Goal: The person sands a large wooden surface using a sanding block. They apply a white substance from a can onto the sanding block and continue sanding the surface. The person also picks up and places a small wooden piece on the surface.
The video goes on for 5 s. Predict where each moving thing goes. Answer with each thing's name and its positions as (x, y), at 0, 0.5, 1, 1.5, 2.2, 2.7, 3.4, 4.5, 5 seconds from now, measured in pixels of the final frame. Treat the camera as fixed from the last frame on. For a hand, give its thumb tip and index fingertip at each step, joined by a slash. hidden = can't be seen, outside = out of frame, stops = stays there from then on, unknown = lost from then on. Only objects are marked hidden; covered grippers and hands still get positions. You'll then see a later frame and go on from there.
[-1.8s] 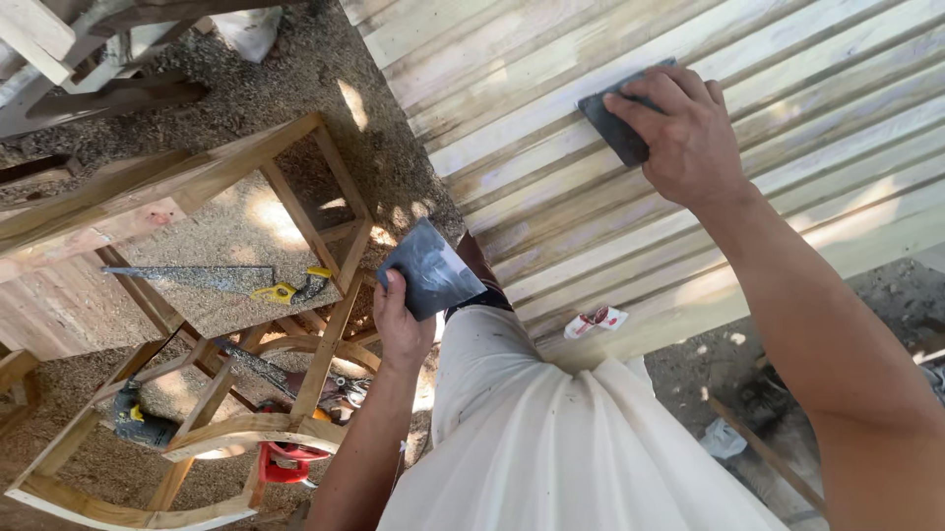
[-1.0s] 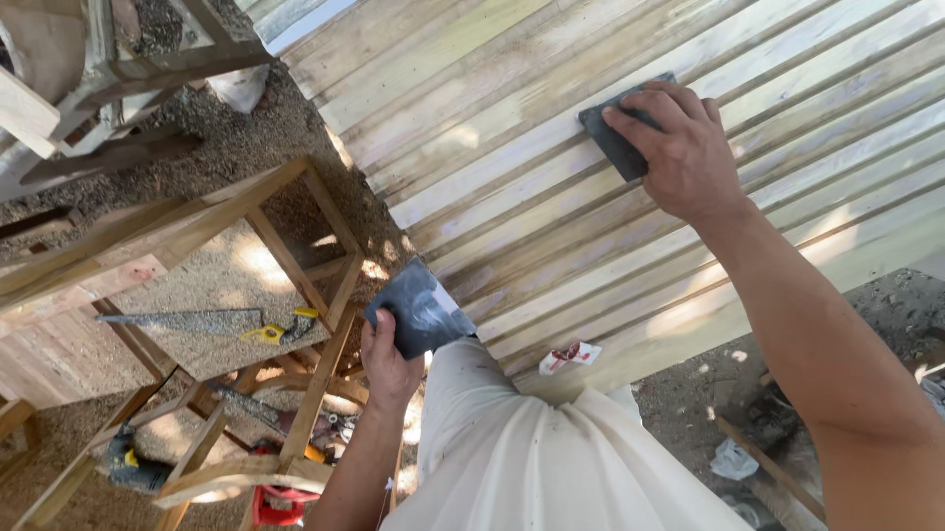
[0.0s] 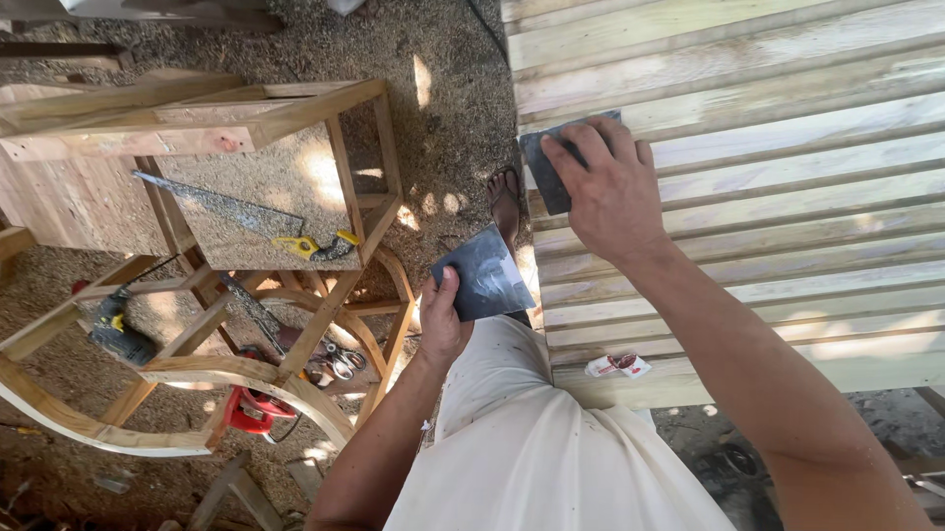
wide metal scraper with putty: (483, 276) (472, 272) (486, 275) (470, 271) (474, 266) (484, 265) (509, 273) (576, 232) (555, 236)
dark metal scraper: (569, 162) (617, 169) (581, 175) (643, 178) (681, 147) (616, 162) (869, 162) outside outside
left hand: (446, 268)/(470, 257) (433, 266)/(451, 255) (451, 266)/(473, 251) (430, 267)/(449, 250) (435, 259)/(455, 245) (446, 254)/(466, 242) (477, 254)/(497, 243) (553, 211)/(559, 194) (532, 209)/(543, 206)
right hand: (575, 177)/(549, 141) (626, 181)/(595, 153) (591, 188)/(566, 152) (660, 195)/(628, 160) (699, 170)/(664, 133) (634, 182)/(605, 142) (870, 182)/(861, 150) outside outside

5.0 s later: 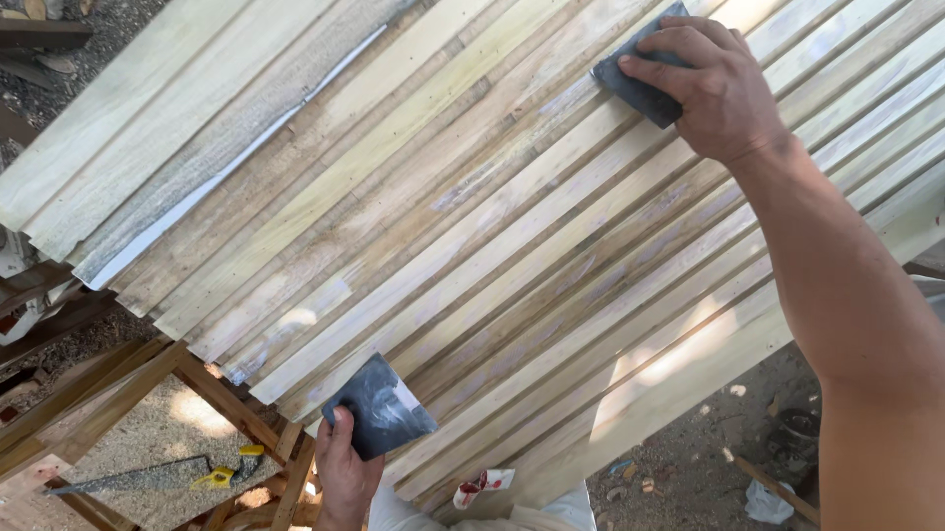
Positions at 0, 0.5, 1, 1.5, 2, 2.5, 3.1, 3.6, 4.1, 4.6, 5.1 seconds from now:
wide metal scraper with putty: (378, 407) (379, 406) (368, 417) (443, 446) (663, 518) (772, 524) (800, 447) (812, 453) (836, 462) (838, 434) (882, 422)
dark metal scraper: (647, 66) (672, 42) (690, 176) outside outside outside (772, 474) (795, 469) (821, 482) (810, 445) (846, 441)
small wooden board with red stain: hidden hidden hidden hidden (663, 307) (663, 307) (663, 307) (663, 307) (776, 306) (841, 321) (846, 354)
left hand: (336, 408)/(357, 387) (334, 403)/(355, 386) (323, 418)/(351, 394) (390, 467)/(425, 425) outside/(642, 507) (708, 495)/(701, 468) (682, 379)/(672, 337) (698, 337)/(692, 298) (719, 339)/(728, 289) (781, 327)/(761, 333) (746, 339)/(748, 341)
right hand: (681, 86)/(640, 65) (704, 52)/(672, 28) (689, 187)/(661, 159) outside outside outside (765, 487)/(777, 469) (788, 465)/(787, 452) (815, 482)/(812, 470) (805, 445)/(811, 437) (837, 439)/(838, 430)

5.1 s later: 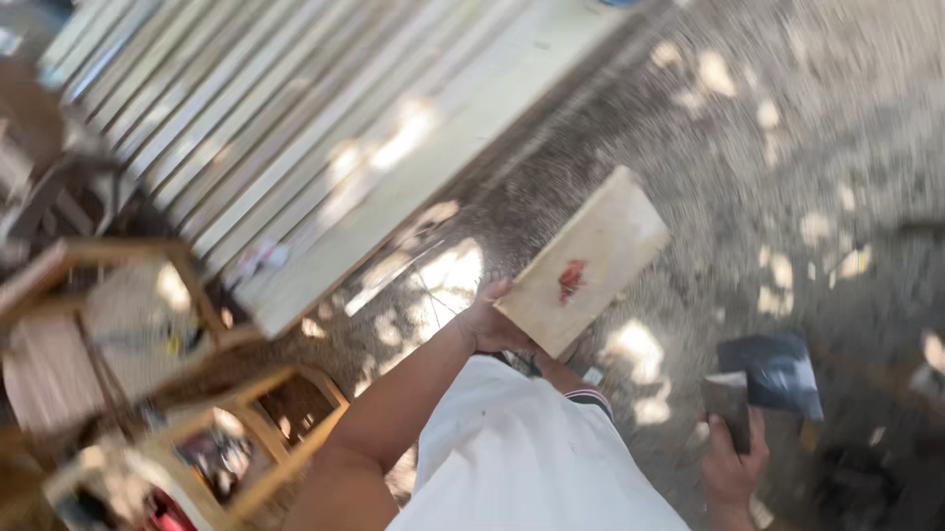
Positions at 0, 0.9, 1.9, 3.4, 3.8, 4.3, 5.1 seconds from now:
wide metal scraper with putty: (772, 373) (540, 331) (400, 335) (230, 452) (247, 413) (166, 406) (247, 310)
dark metal scraper: (727, 410) (540, 386) (413, 403) (325, 220) (269, 270) (251, 345) (137, 346)
small wooden board with red stain: (583, 263) (236, 357) (195, 295) (181, 331) stops
left hand: (505, 277)/(554, 288) (232, 391)/(276, 353) (168, 396)/(233, 351) (207, 491)/(219, 445) (228, 460)/(259, 420) (164, 441)/(165, 388) (201, 323)/(227, 301)
right hand: (713, 408)/(716, 395) (536, 396)/(527, 371) (414, 410)/(397, 384) (345, 226)/(310, 224) (288, 282)/(261, 273) (250, 362)/(239, 329) (182, 361)/(100, 368)

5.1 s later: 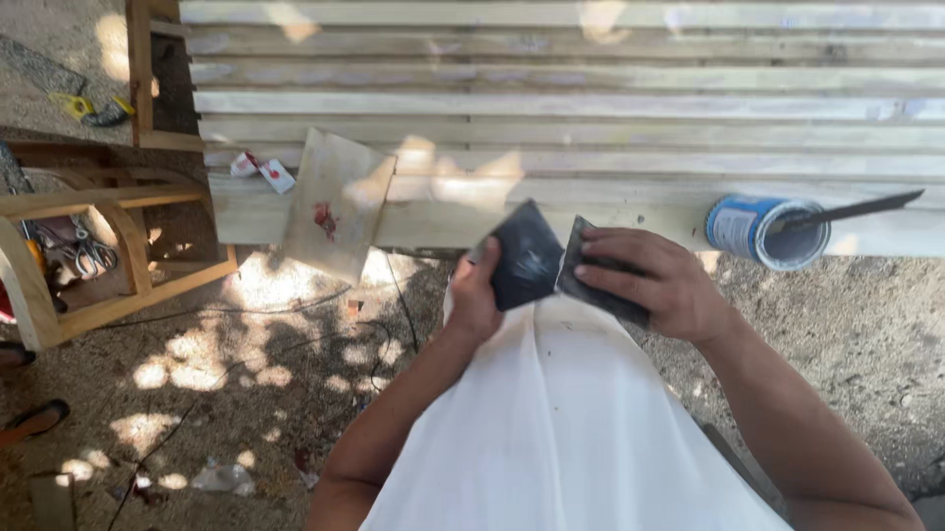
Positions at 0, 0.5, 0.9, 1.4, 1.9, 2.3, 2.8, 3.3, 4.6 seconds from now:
wide metal scraper with putty: (523, 257) (547, 173) (550, 73) (517, 54) (487, 75) (499, 66) (507, 67) (511, 55) (516, 67)
dark metal scraper: (605, 273) (643, 147) (613, 99) (604, 70) outside outside outside outside outside
left hand: (487, 239)/(505, 237) (507, 148)/(544, 144) (535, 86)/(545, 69) (498, 58)/(510, 60) (459, 68)/(482, 83) (467, 56)/(489, 67) (486, 55)/(502, 84) (490, 40)/(503, 61) (495, 49)/(507, 78)
right hand: (601, 296)/(582, 269) (651, 165)/(620, 129) (617, 118)/(601, 67) (605, 86)/(583, 50) (680, 7)/outside outside outside outside outside

